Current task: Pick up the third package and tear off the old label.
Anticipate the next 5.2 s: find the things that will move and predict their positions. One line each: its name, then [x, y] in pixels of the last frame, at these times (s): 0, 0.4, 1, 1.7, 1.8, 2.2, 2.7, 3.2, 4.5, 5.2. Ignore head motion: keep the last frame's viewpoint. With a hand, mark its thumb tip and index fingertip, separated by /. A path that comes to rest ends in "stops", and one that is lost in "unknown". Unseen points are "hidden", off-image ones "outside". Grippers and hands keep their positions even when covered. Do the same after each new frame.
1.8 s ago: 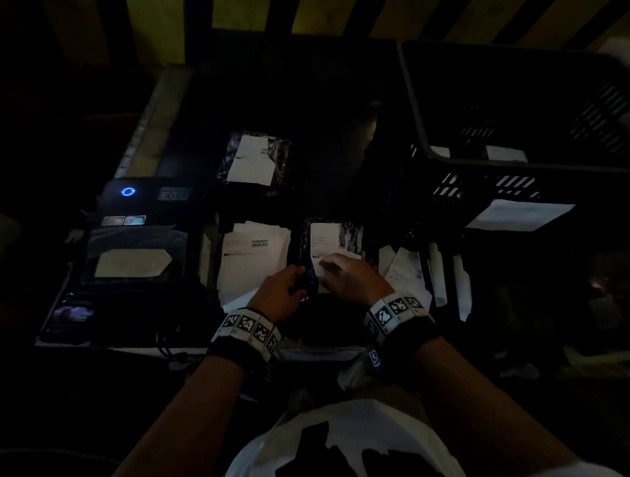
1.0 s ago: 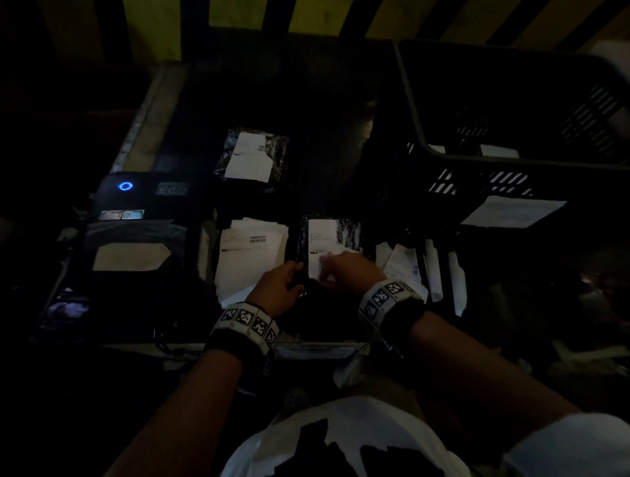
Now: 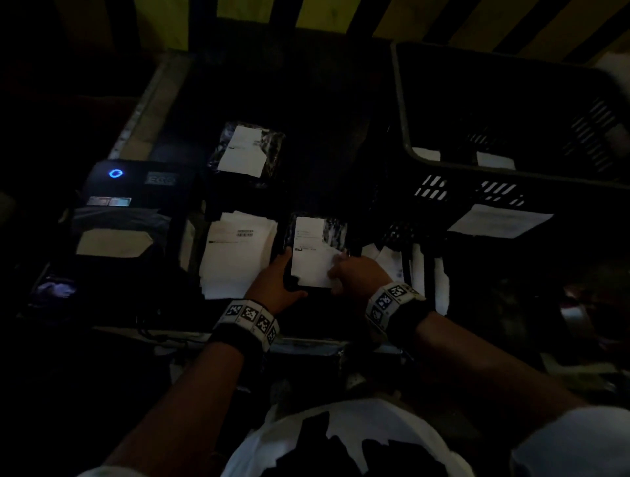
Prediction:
old white shipping label: [314, 259] [313, 258] [312, 257] [307, 253] [307, 252] [307, 250] [309, 251] [304, 243] [304, 239] [313, 247]
right hand: [336, 289]/[334, 279] [334, 274]/[337, 265] [325, 294]/[330, 273] [330, 267]/[327, 267] [328, 265]/[327, 266] [318, 261]/[332, 262] [323, 291]/[314, 265] [311, 265]/[301, 266] [303, 265]/[295, 269] [314, 241]/[317, 244]

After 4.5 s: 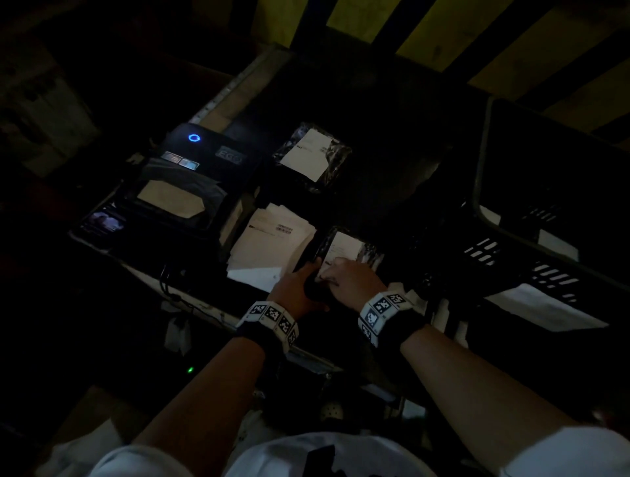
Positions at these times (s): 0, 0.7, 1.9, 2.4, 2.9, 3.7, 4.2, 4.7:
old white shipping label: [338, 256] [345, 266] [355, 264] [416, 221] [437, 316] [409, 317] [407, 318] [405, 324]
left hand: [327, 306]/[317, 257] [329, 304]/[318, 256] [339, 280]/[319, 245] [341, 278]/[319, 243] [340, 280]/[323, 244] [338, 284]/[333, 266] stops
right hand: [328, 280]/[319, 280] [348, 261]/[349, 265] [365, 254]/[355, 251] [423, 179]/[423, 166] [442, 286]/[441, 288] [375, 324]/[397, 314] [366, 339]/[382, 339] [368, 348]/[394, 324]

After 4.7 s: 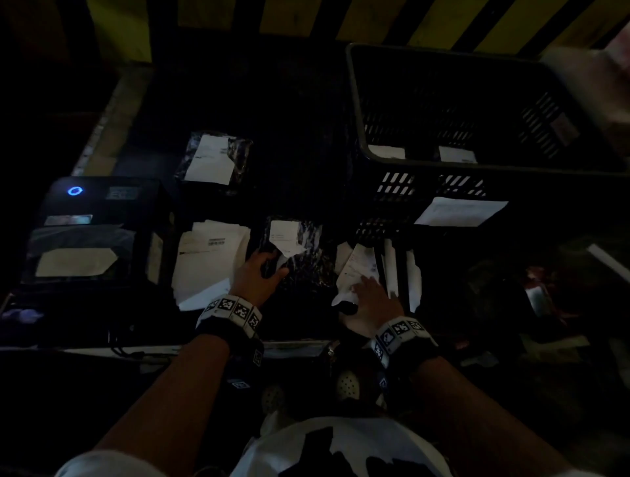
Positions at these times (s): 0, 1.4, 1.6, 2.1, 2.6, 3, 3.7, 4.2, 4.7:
torn white label strip: [285, 235] [280, 230] [275, 231] [278, 230] [280, 231] [286, 232] [287, 231] [297, 233] [353, 225]
left hand: [286, 269]/[275, 254] [286, 267]/[276, 251] [287, 266]/[277, 249] [286, 265]/[276, 250] [285, 263]/[274, 253] [285, 265]/[274, 255] [290, 260]/[263, 232] stops
right hand: [335, 311]/[351, 280] [271, 241]/[291, 229] [260, 247]/[276, 233] [279, 242]/[293, 253] [283, 238]/[295, 249] [294, 228]/[302, 235] [292, 226]/[300, 237] [307, 230]/[313, 241] [363, 232]/[370, 252]

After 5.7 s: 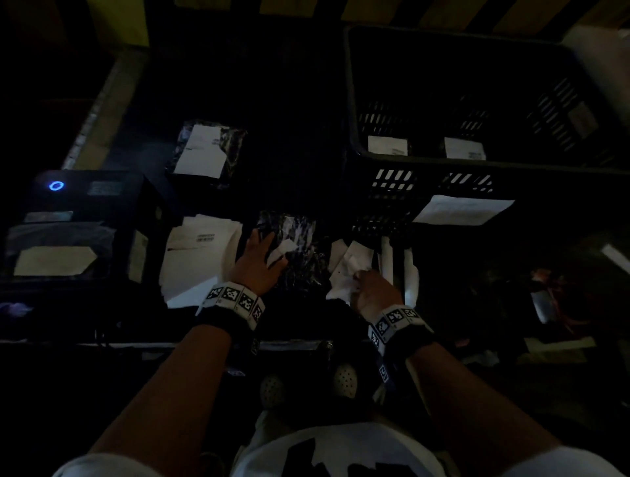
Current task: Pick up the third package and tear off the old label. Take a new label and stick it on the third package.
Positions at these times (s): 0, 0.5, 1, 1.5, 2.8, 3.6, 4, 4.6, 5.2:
torn white label strip: [356, 264] [355, 268] [355, 269] hidden hidden [365, 279] stops
new white shipping label: [196, 263] [196, 263] [196, 263] [196, 263] [196, 263] [199, 255] [207, 249] [271, 225] [325, 233]
left hand: [285, 258]/[271, 231] [284, 258]/[271, 230] [284, 259]/[271, 230] [285, 257]/[273, 230] [253, 233]/[260, 226] [197, 290]/[190, 259] [198, 284]/[179, 259] [280, 224]/[278, 195] [318, 218]/[320, 200]
right hand: [354, 288]/[352, 270] [354, 298]/[353, 297] [353, 294]/[352, 291] [325, 262]/[323, 258] [283, 251]/[285, 248] [206, 260]/[223, 264] [222, 246]/[229, 250] [280, 198]/[286, 196] [324, 199]/[321, 203]

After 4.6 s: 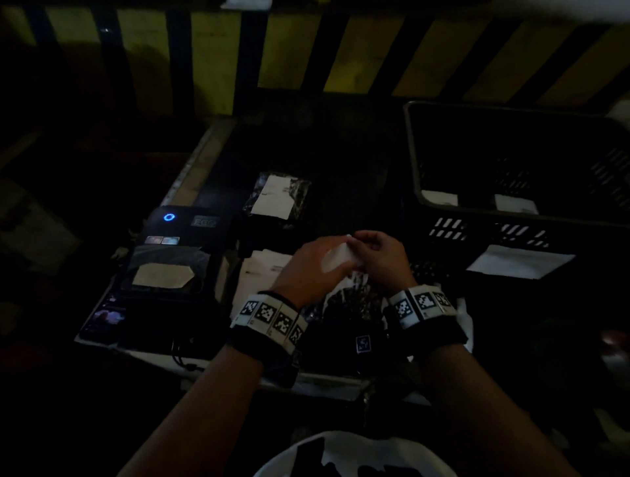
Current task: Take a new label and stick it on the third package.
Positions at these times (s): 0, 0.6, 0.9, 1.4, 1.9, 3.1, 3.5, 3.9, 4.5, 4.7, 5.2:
new white shipping label: [340, 260] [388, 270] [389, 274] [390, 265] [386, 263] [356, 246] [345, 251] [322, 229] [332, 241] [346, 248] [347, 249]
white label backing paper: hidden hidden hidden hidden hidden [401, 251] [409, 273] [453, 297] [453, 294] hidden hidden
left hand: [352, 258]/[350, 234] [387, 254]/[388, 240] [390, 247]/[390, 239] [386, 244]/[382, 237] [379, 240]/[378, 239] [332, 220]/[332, 229] [311, 218]/[311, 227] [288, 205]/[291, 219] [310, 223]/[311, 232] [327, 235]/[321, 234] [337, 284]/[311, 244]
right hand: [350, 237]/[354, 236] [391, 240]/[388, 243] [396, 241]/[383, 246] [394, 242]/[383, 244] [385, 239]/[376, 246] [424, 261]/[413, 267] [447, 285]/[445, 299] [477, 295]/[470, 312] [437, 291]/[441, 289] [403, 247]/[397, 265] [378, 226]/[377, 242]

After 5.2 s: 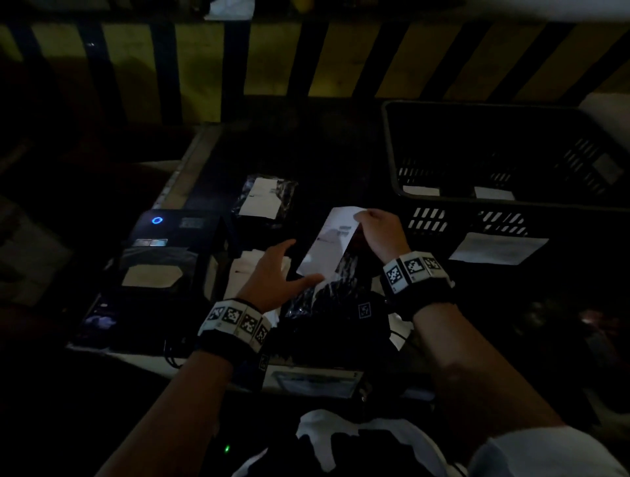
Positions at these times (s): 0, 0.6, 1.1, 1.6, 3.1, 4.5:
new white shipping label: [330, 243] [331, 230] [327, 278] [330, 283] stops
left hand: [319, 274]/[294, 239] [292, 262]/[280, 240] [311, 261]/[312, 260] [316, 270]/[310, 259] [320, 274]/[311, 260] [315, 300]/[312, 276]
right hand: [357, 218]/[358, 234] [351, 217]/[346, 225] [339, 252]/[344, 247] [340, 261]/[350, 248] [344, 265]/[353, 252] [343, 304]/[353, 286]

